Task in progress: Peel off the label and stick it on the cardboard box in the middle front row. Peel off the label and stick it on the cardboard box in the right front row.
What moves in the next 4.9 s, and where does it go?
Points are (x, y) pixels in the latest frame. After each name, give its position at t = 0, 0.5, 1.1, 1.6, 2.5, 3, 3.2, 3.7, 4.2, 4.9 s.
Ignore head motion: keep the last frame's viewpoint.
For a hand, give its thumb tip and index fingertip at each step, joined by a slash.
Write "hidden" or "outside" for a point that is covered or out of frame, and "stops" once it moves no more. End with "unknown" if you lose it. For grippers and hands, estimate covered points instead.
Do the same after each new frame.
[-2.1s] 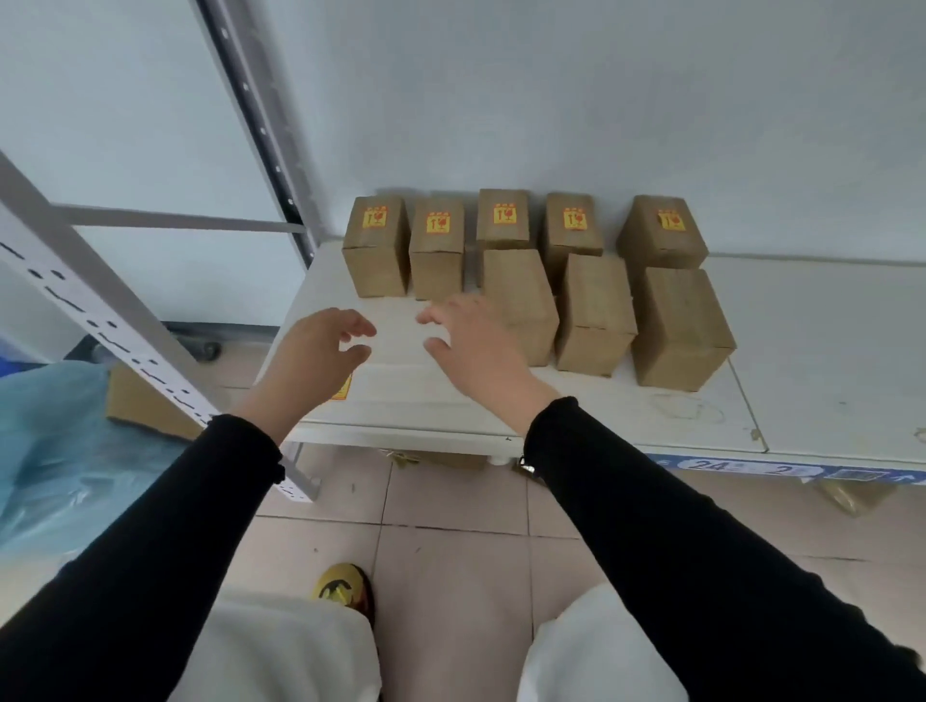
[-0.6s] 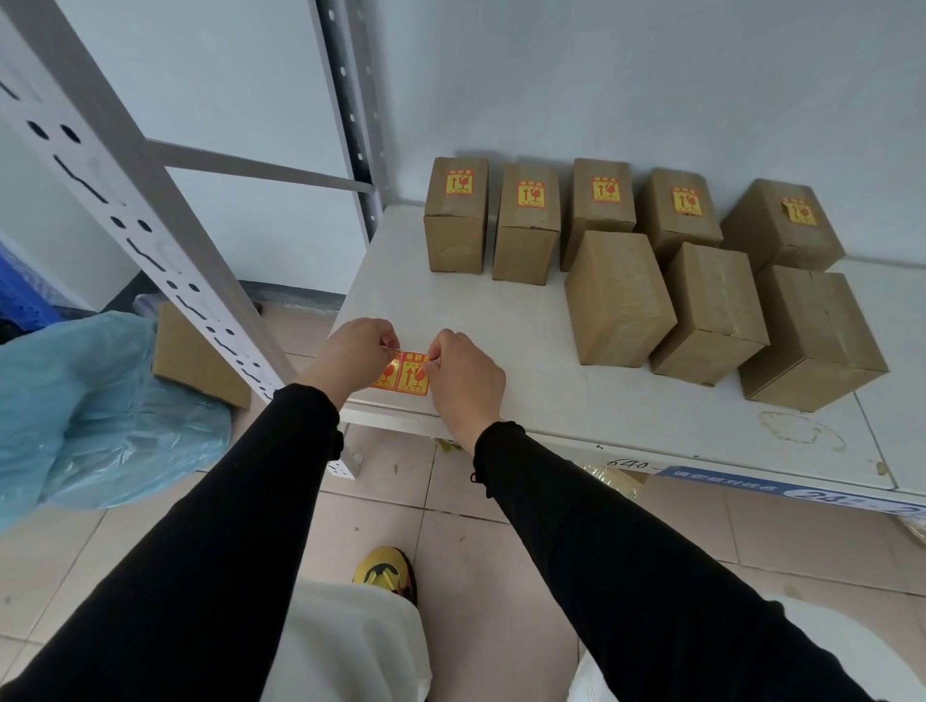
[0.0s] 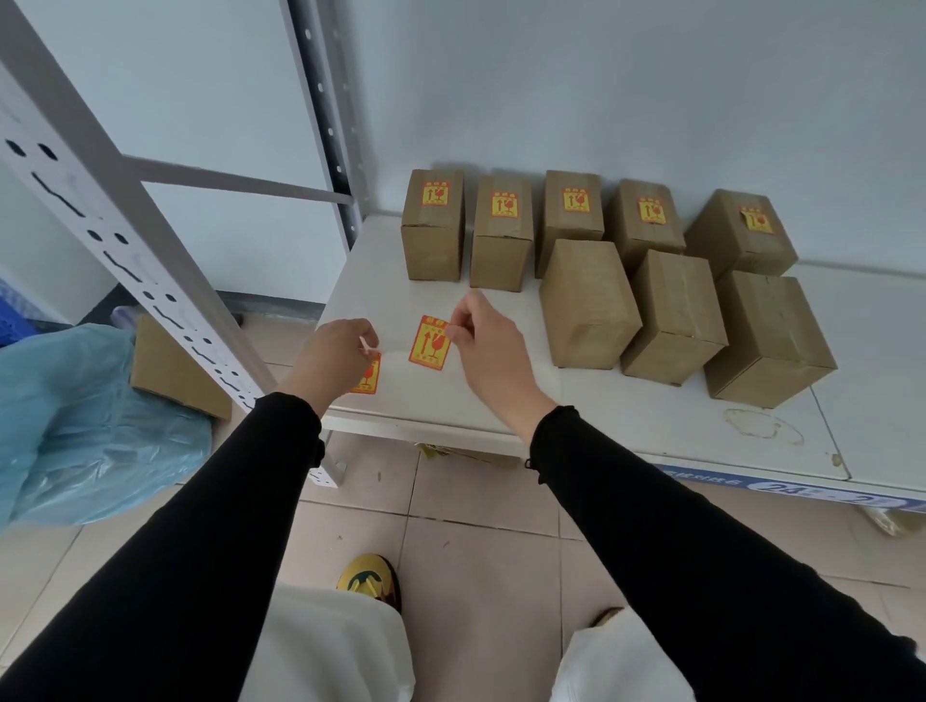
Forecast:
yellow and red fragile label: (430, 343) (565, 282) (611, 253) (611, 265) (601, 277) stops
translucent white label backing strip: (441, 385) (458, 368) stops
left hand: (363, 352)/(371, 347) (538, 289)/(531, 301) (584, 267)/(585, 279) (598, 270)/(594, 283) (599, 280)/(582, 296) (595, 286)/(579, 291) (594, 286)/(581, 283) (594, 285)/(587, 264) (586, 277)/(584, 255) (373, 321)/(381, 302)
right hand: (453, 323)/(457, 332) (581, 264)/(576, 267) (626, 234)/(619, 237) (623, 242)/(621, 250) (606, 258)/(608, 264) (608, 261)/(611, 262) (613, 256)/(613, 259) (611, 289)/(619, 275) (616, 284)/(618, 273) (461, 300)/(451, 291)

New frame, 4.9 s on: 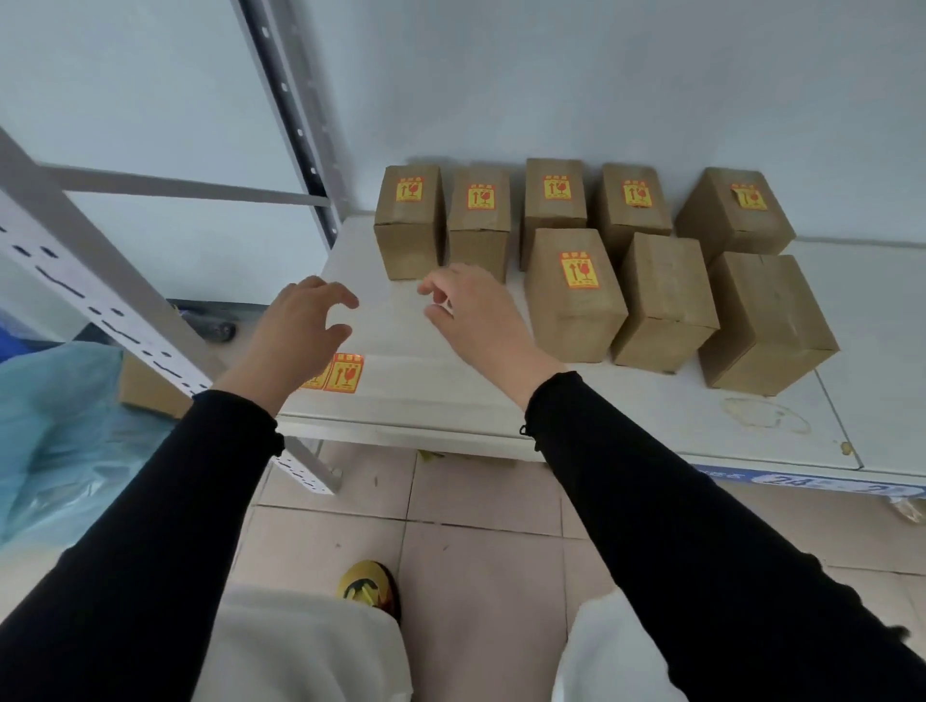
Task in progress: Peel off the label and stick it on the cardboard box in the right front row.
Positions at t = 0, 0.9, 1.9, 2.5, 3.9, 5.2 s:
yellow and red fragile label: (344, 373) (352, 367) (434, 327) (592, 284) (670, 277) (670, 278)
yellow and red fragile label: (317, 376) (317, 369) (350, 353) stops
translucent white label backing strip: (420, 381) (468, 377) (452, 368) stops
left hand: (345, 325)/(354, 305) (328, 353)/(330, 357) (370, 331)/(364, 307) (572, 290)/(562, 297) (667, 278)/(653, 282) (660, 282)/(656, 285)
right hand: (434, 299)/(424, 289) (368, 353)/(373, 351) (457, 306)/(462, 315) (621, 257)/(623, 265) (692, 250)/(692, 257) (702, 250)/(701, 253)

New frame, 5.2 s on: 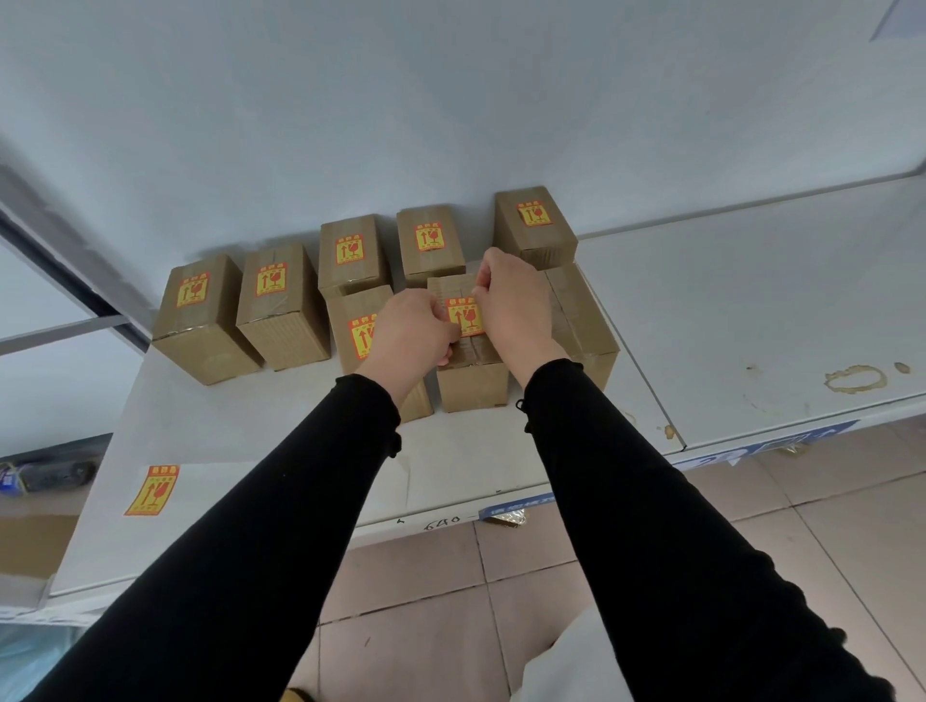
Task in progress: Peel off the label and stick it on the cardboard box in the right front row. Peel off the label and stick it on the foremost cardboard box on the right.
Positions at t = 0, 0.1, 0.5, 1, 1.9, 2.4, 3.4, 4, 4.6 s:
yellow and red fragile label: (153, 489) (153, 489) (153, 489) (153, 489) (153, 489) (153, 489) (140, 508) (143, 508) (166, 482)
translucent white label backing strip: (224, 482) (224, 482) (224, 482) (224, 482) (224, 482) (224, 482) (255, 496) (267, 487) (209, 496)
left hand: (452, 324)/(449, 328) (453, 324)/(449, 325) (448, 324)/(448, 318) (436, 313)/(443, 300) (134, 459)/(163, 435) (142, 489)/(145, 457) (139, 498)/(137, 479) (119, 465)/(130, 486) (122, 491)/(106, 482)
right hand: (485, 281)/(482, 285) (482, 292)/(481, 290) (486, 319)/(489, 310) (506, 336)/(476, 322) (267, 424)/(243, 419) (201, 492)/(184, 476) (154, 481)/(165, 480) (172, 478)/(178, 485) (198, 448)/(200, 458)

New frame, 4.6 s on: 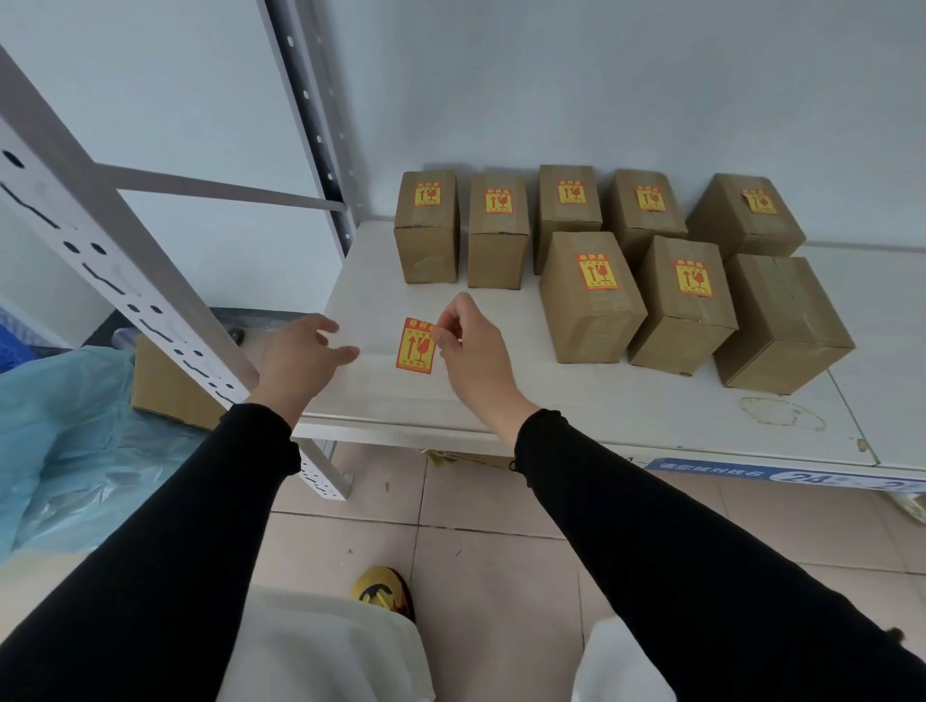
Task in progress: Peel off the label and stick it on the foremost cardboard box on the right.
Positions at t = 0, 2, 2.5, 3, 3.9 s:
yellow and red fragile label: (417, 346) (795, 296) (786, 297) (783, 298) (793, 297)
left hand: (356, 347)/(339, 336) (778, 300)/(779, 304) (774, 299)/(771, 298) (777, 298)/(758, 314) (788, 295)/(777, 287)
right hand: (441, 326)/(444, 335) (813, 273)/(811, 279) (800, 276)/(801, 282) (800, 281)/(804, 278) (812, 306)/(827, 305)

